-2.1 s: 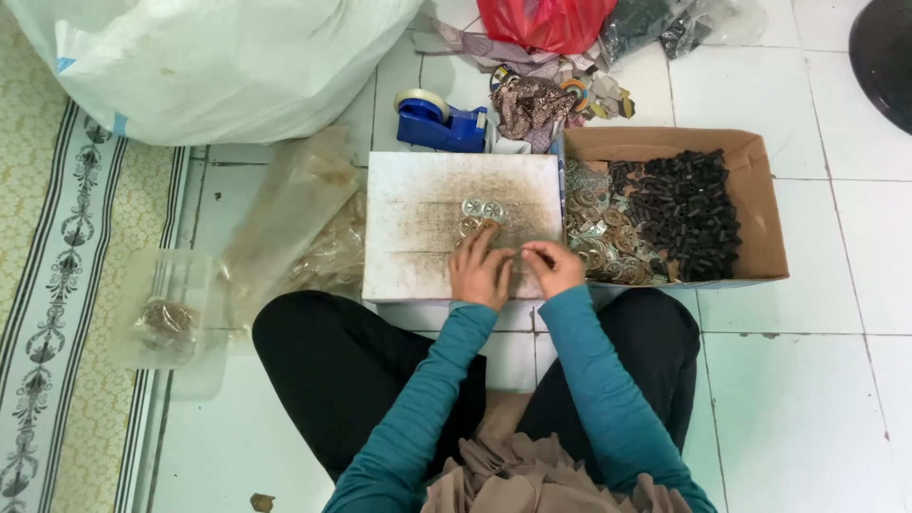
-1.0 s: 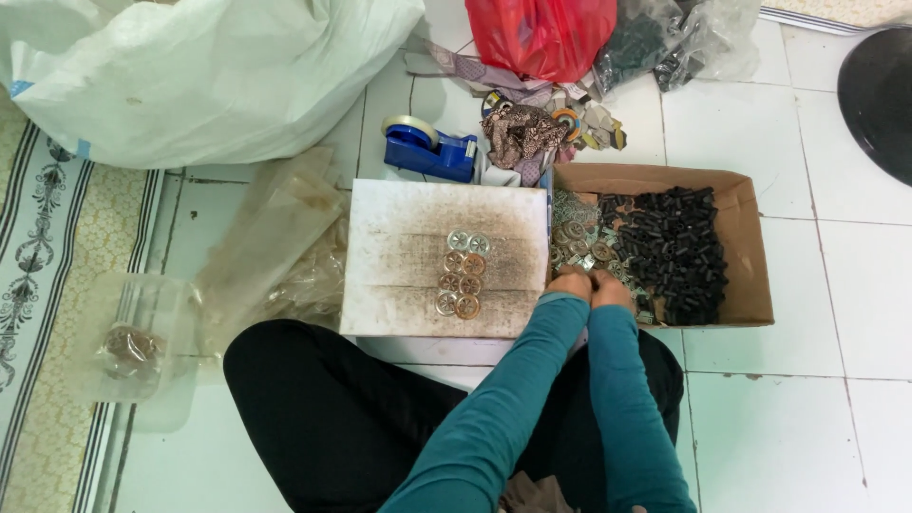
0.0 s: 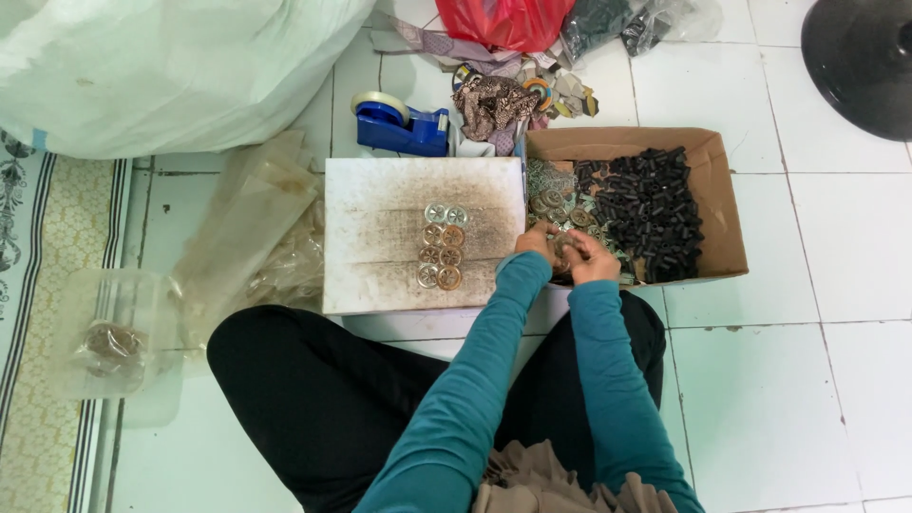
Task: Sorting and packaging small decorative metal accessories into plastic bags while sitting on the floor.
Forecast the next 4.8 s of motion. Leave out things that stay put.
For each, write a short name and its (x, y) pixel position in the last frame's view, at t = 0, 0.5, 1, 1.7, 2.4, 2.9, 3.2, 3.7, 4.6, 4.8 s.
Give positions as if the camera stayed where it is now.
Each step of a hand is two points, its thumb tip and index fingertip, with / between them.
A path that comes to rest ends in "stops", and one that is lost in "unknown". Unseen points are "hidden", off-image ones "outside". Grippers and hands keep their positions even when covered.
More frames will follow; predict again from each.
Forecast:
copper filigree metal disc: hidden hidden (565, 237) (563, 249) (445, 199) (441, 198) (440, 201) stops
left hand: (556, 245)/(557, 237) (555, 245)/(560, 241) (555, 243)/(561, 236) (564, 249)/(563, 250) (440, 208)/(431, 210) (438, 208)/(426, 208) (437, 201)/(430, 204) (314, 237)/(315, 228) (282, 250)/(284, 251) (284, 267)/(285, 259)
right hand: (564, 245)/(570, 230) (554, 256)/(563, 237) (576, 247)/(576, 232) (572, 244)/(571, 236) (450, 200)/(455, 192) (448, 198)/(455, 191) (447, 192)/(455, 191) (355, 209)/(351, 204) (306, 241)/(292, 211) (321, 228)/(312, 190)

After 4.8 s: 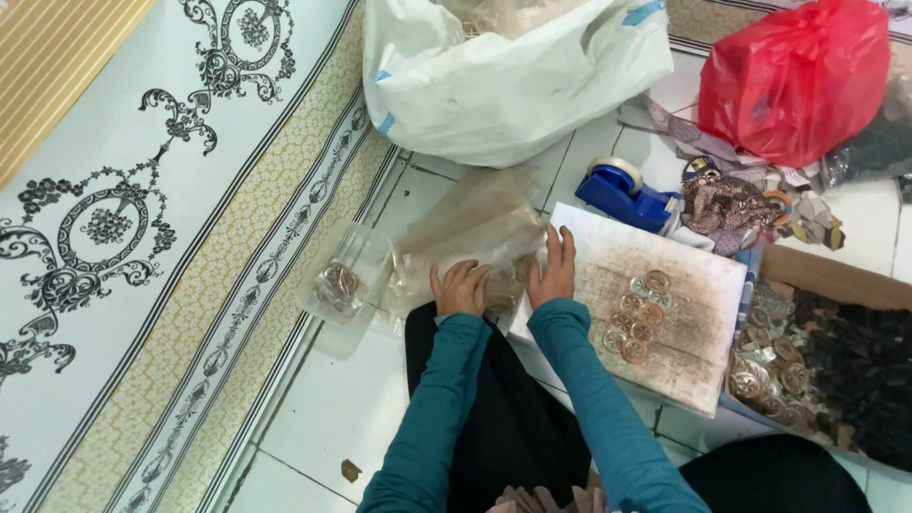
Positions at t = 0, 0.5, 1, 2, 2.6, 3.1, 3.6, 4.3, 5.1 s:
small clear plastic bag: (499, 256) (515, 288) (579, 352) (593, 392) (639, 355) (651, 323) (617, 300) (631, 316) (608, 295)
copper filigree metal disc: (657, 281) (657, 281) (657, 281) (657, 281) (657, 281) (650, 278) (644, 276) (694, 281) hidden
left hand: (487, 274)/(489, 268) (487, 294)/(489, 287) (565, 340)/(551, 337) (594, 375)/(585, 341) (604, 337)/(630, 310) (622, 304)/(653, 310) (584, 283)/(615, 274) (604, 291)/(628, 278) (586, 271)/(608, 249)
right hand: (537, 256)/(549, 222) (552, 295)/(554, 291) (593, 357)/(607, 362) (599, 382)/(609, 375) (665, 333)/(652, 341) (675, 285)/(670, 276) (646, 277)/(651, 272) (709, 285)/(736, 262) (653, 296)/(656, 279)

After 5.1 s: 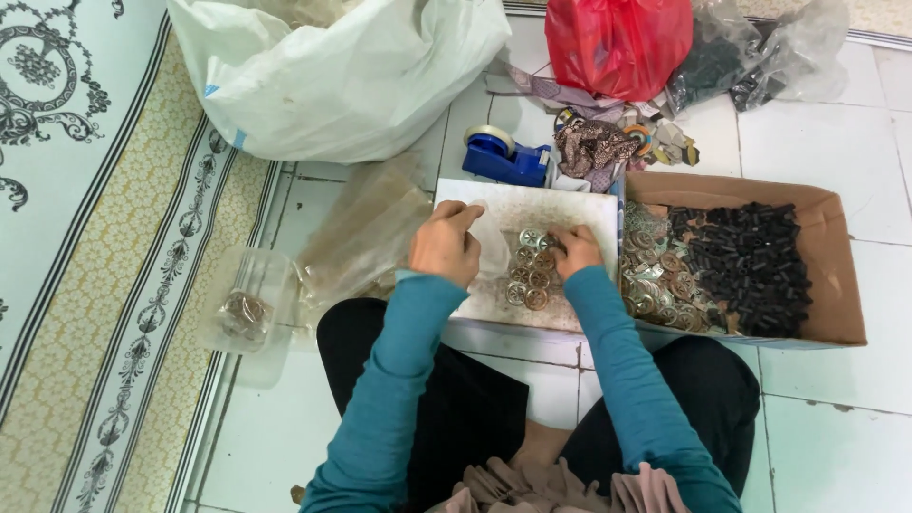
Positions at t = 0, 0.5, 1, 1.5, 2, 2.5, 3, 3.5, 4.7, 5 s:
small clear plastic bag: (490, 252) (493, 244) (493, 245) (487, 232) (485, 235) (485, 246) (486, 246) (484, 239) (495, 234) (478, 229)
silver metal disc: (547, 241) (558, 246) (496, 209) hidden hidden hidden hidden hidden hidden hidden
silver metal disc: (529, 238) (529, 238) (529, 238) (529, 238) (531, 240) (540, 230) (484, 249) hidden hidden hidden
copper filigree metal disc: (539, 279) (539, 279) (539, 279) (539, 279) (539, 279) (539, 279) (539, 279) (533, 280) (533, 224) hidden
left hand: (464, 235)/(480, 209) (463, 234)/(481, 204) (469, 223)/(483, 192) (461, 224)/(485, 182) (455, 227)/(468, 187) (459, 234)/(469, 202) (458, 230)/(469, 199) (461, 227)/(468, 194) (471, 227)/(480, 191) (451, 218)/(459, 181)
right hand: (555, 246)/(553, 230) (564, 247)/(566, 237) (504, 210)/(504, 189) (550, 212)/(545, 200) (532, 240)/(535, 230) (545, 230)/(551, 220) (517, 215)/(514, 200) (521, 284)/(518, 266) (541, 224)/(551, 210) (515, 209)/(510, 197)

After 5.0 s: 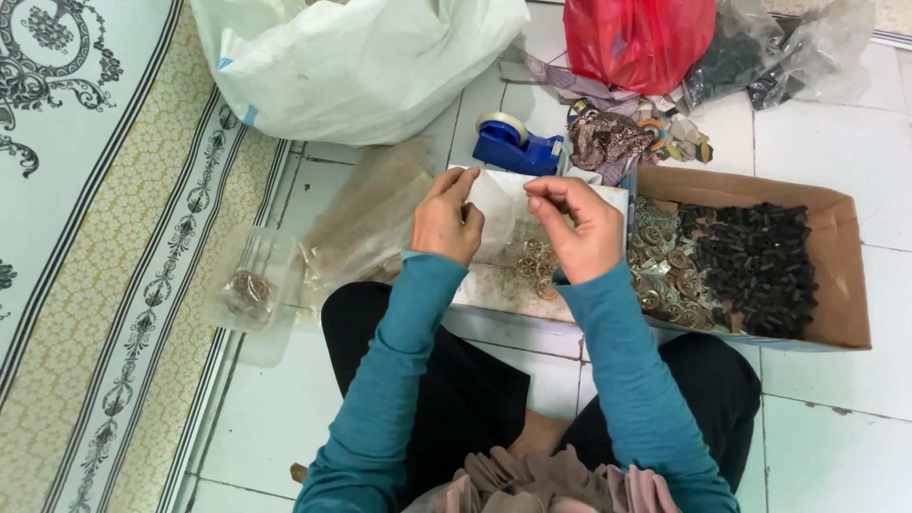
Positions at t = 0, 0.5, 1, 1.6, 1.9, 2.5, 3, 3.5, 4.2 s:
small clear plastic bag: (493, 217) (495, 222) (501, 219) (506, 242) (487, 240) (491, 220) (510, 211) (502, 227) (498, 210)
copper filigree metal disc: (550, 254) (550, 254) (550, 254) (550, 254) (551, 254) (552, 255) (560, 257) (541, 216) hidden
copper filigree metal disc: (547, 289) (549, 289) (546, 287) (552, 228) (473, 224) hidden hidden hidden hidden
left hand: (466, 204)/(476, 167) (468, 215)/(475, 178) (474, 212)/(483, 176) (481, 231)/(491, 192) (460, 232)/(464, 190) (463, 217)/(470, 176) (477, 211)/(492, 164) (476, 218)/(484, 174) (473, 208)/(480, 164)
right hand: (534, 196)/(530, 184) (551, 285)/(564, 273) (552, 291)/(560, 280) (573, 227)/(579, 218) (500, 217)/(493, 206) (551, 264)/(556, 244) (554, 259)/(563, 251) (551, 215)/(565, 203) (545, 268)/(552, 249)

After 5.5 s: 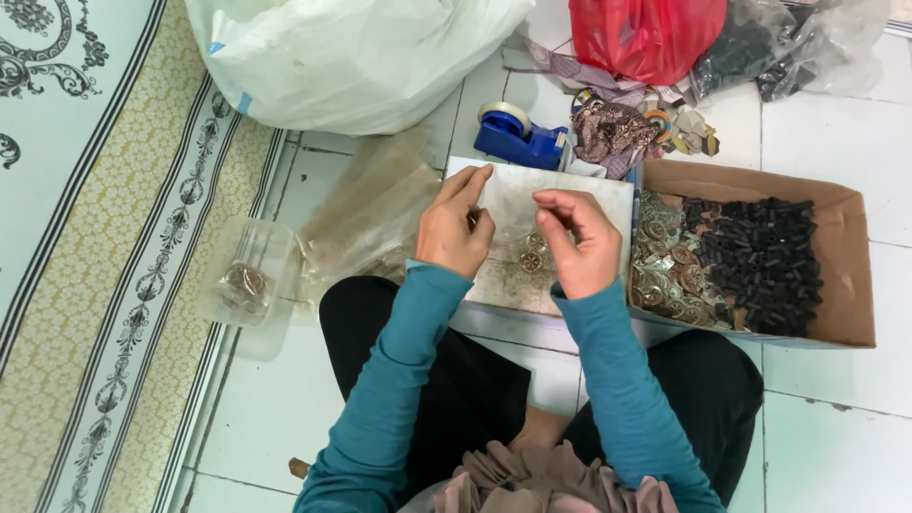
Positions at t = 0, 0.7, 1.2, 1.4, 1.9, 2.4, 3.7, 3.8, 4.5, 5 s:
small clear plastic bag: (507, 212) (524, 201) (517, 211) (509, 222) (514, 226) (519, 205) (517, 224) (519, 225) (504, 221) (511, 219)
bronze filigree metal disc: (534, 242) (534, 242) (534, 242) (534, 242) (534, 242) (534, 242) (574, 214) (559, 212) hidden hidden
bronze filigree metal disc: (530, 261) (534, 262) (536, 262) (545, 262) (531, 205) hidden hidden hidden hidden hidden
left hand: (479, 210)/(489, 166) (490, 198)/(502, 150) (486, 215)/(500, 170) (481, 217)/(492, 175) (491, 220)/(500, 176) (484, 200)/(494, 155) (488, 222)/(497, 178) (490, 221)/(499, 176) (480, 208)/(490, 169) (482, 206)/(479, 170)
right hand: (538, 210)/(538, 193) (532, 268)/(531, 251) (525, 269)/(536, 251) (539, 268)/(543, 251) (524, 209)/(535, 180) (543, 225)/(548, 212) (566, 215)/(593, 192) (549, 216)/(576, 188) (511, 216)/(514, 208) (521, 206)/(537, 199)

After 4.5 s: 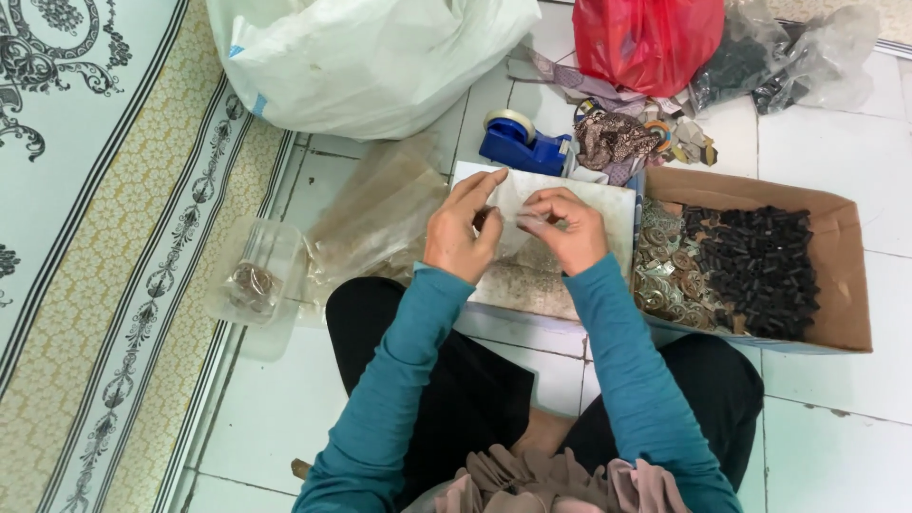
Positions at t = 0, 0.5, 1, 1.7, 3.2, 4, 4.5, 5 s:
small clear plastic bag: (513, 219) (518, 220) (538, 236) (549, 266) (538, 271) (540, 270) (543, 257) (538, 253)
left hand: (491, 206)/(502, 168) (491, 205)/(490, 170) (479, 239)/(482, 218) (541, 239)/(544, 216) (532, 259)/(525, 259) (509, 312)/(538, 303) (525, 312)/(527, 302) (516, 256)/(506, 257)
right hand: (519, 216)/(522, 208) (528, 207)/(544, 201) (558, 263)/(552, 250) (557, 234)/(557, 213) (550, 258)/(557, 262) (574, 328)/(547, 298) (564, 312)/(557, 303) (557, 258)/(564, 261)

